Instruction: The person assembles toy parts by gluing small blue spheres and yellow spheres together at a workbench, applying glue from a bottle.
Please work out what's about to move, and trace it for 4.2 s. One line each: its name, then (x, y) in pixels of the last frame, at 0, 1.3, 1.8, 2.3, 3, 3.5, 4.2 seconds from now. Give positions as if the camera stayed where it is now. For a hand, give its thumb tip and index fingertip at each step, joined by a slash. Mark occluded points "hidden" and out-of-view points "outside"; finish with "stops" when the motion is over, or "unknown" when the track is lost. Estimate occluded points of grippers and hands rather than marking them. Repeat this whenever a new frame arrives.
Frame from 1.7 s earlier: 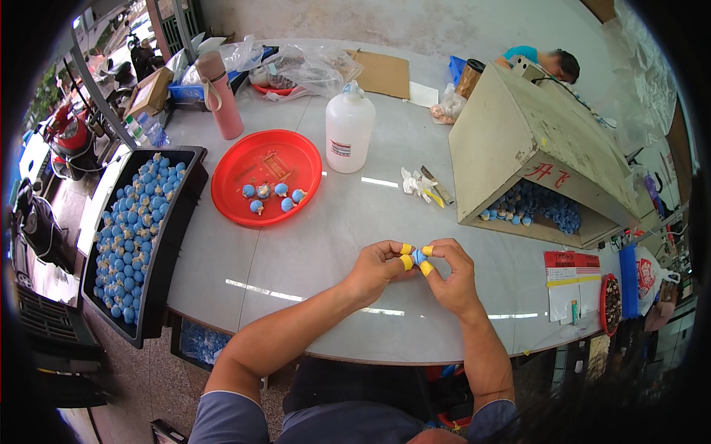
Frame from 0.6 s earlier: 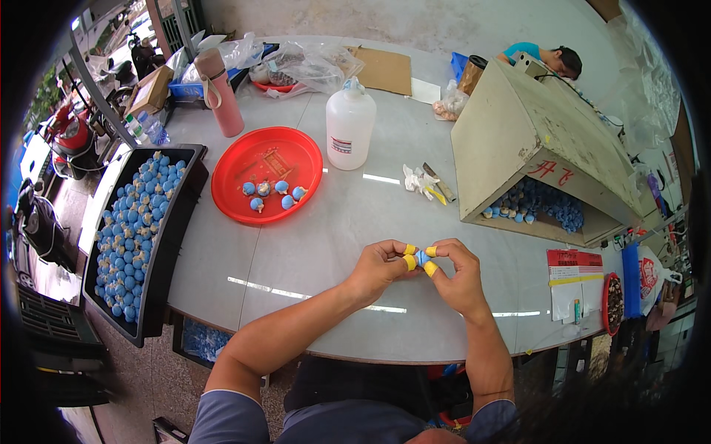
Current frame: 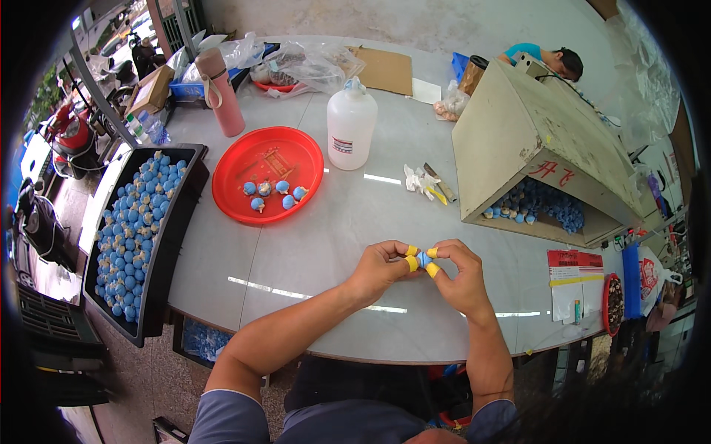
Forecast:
right hand: (436, 265)/(437, 254) (435, 264)/(438, 255) (435, 265)/(436, 255) (433, 262)/(434, 260) (423, 252)/(420, 267) (421, 251)/(419, 265) (423, 254)/(425, 271)

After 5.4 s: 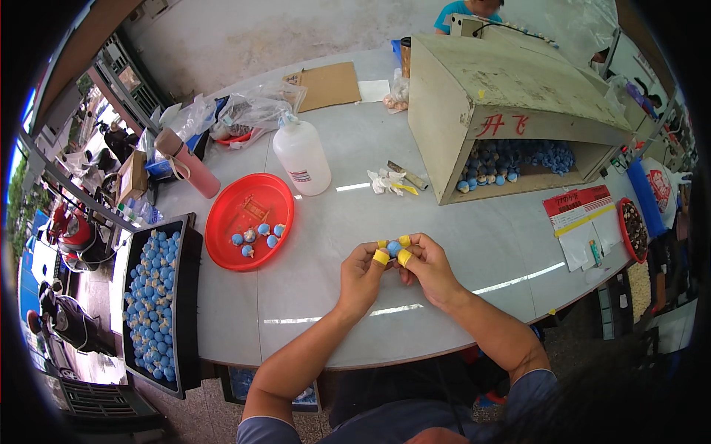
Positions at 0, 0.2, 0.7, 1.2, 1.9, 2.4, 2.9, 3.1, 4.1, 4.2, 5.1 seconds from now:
blue round toy head: (393, 249) (393, 251) (393, 258) (395, 260) (395, 258) (395, 257) (396, 256) (397, 257) (406, 257) stops
left hand: (386, 251)/(384, 244) (383, 248)/(386, 244) (386, 260)/(389, 254) (388, 265)/(389, 258) (391, 263)/(389, 255) (391, 262)/(389, 253) (390, 262)/(390, 252) (391, 263)/(390, 254) (401, 261)/(402, 256) (400, 261)/(400, 255) (399, 264)/(398, 260)
right hand: (401, 251)/(399, 246) (402, 253)/(400, 247) (403, 259)/(400, 254) (404, 262)/(402, 256) (405, 260)/(403, 253) (405, 259)/(403, 252) (406, 258)/(404, 252) (407, 260)/(404, 255) (415, 259)/(410, 252) stops

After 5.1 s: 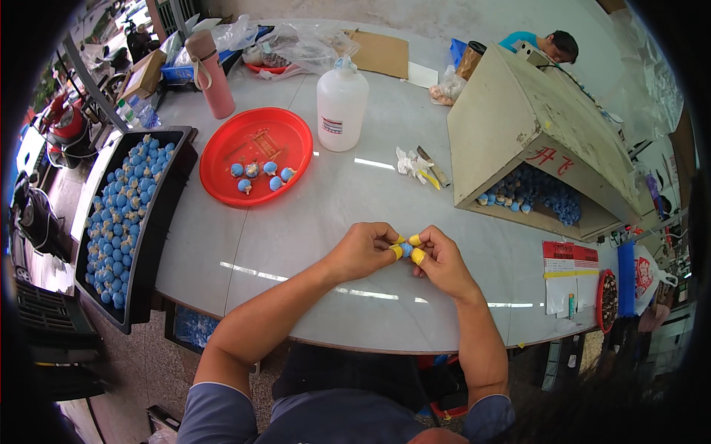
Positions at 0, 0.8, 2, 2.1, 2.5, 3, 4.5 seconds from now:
right hand: (414, 251)/(415, 246) (414, 254)/(414, 247) (414, 252)/(415, 243) (414, 252)/(415, 243) (415, 251)/(413, 228) (415, 249)/(411, 230) (411, 246)/(410, 241)

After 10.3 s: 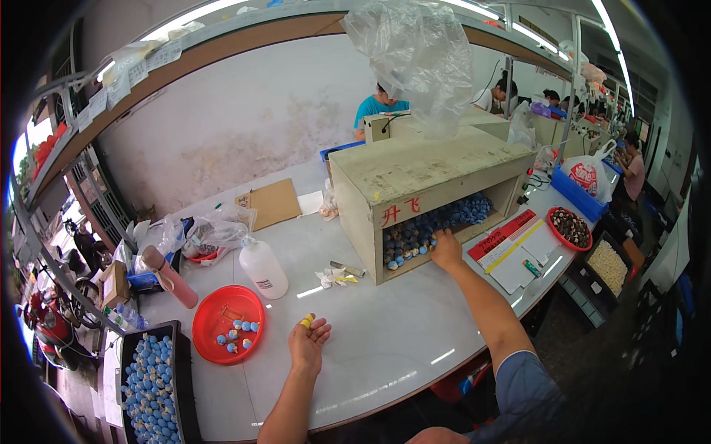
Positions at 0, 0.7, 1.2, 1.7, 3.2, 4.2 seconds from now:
blue round toy head: hidden (362, 329) (347, 330) (358, 338) (369, 360) (369, 360)
small glue squeeze bottle: hidden hidden (543, 293) (460, 295) (393, 365) (392, 367)
left hand: (303, 321)/(314, 315) (364, 335)/(359, 320) (348, 331)/(346, 324) (357, 339)/(358, 330) (368, 364)/(371, 356) (366, 363)/(369, 355)
right hand: (435, 246)/(435, 232) (368, 329)/(362, 318) (529, 291)/(550, 283) (459, 298)/(464, 287) (383, 365)/(385, 356) (382, 366)/(384, 357)

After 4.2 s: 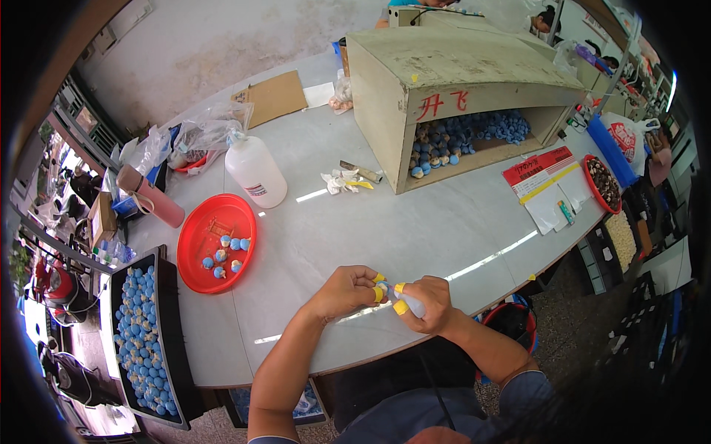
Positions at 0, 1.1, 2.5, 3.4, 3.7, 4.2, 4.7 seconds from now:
blue round toy head: (383, 289) (377, 282) (369, 267) (360, 244) (363, 244) (366, 246) (368, 249)
small glue squeeze bottle: (411, 304) (460, 269) hidden hidden hidden hidden hidden
left hand: (379, 294)/(383, 282) (377, 282)/(381, 274) (369, 270)/(368, 259) (360, 247)/(358, 240) (354, 244)/(361, 238) (362, 250)/(366, 240) (365, 252)/(367, 243)
right hand: (400, 301)/(404, 291) (454, 274)/(459, 255) (479, 156)/(479, 141) (371, 242)/(366, 232) (375, 239)/(366, 229) (378, 243)/(369, 229) (384, 248)/(368, 233)

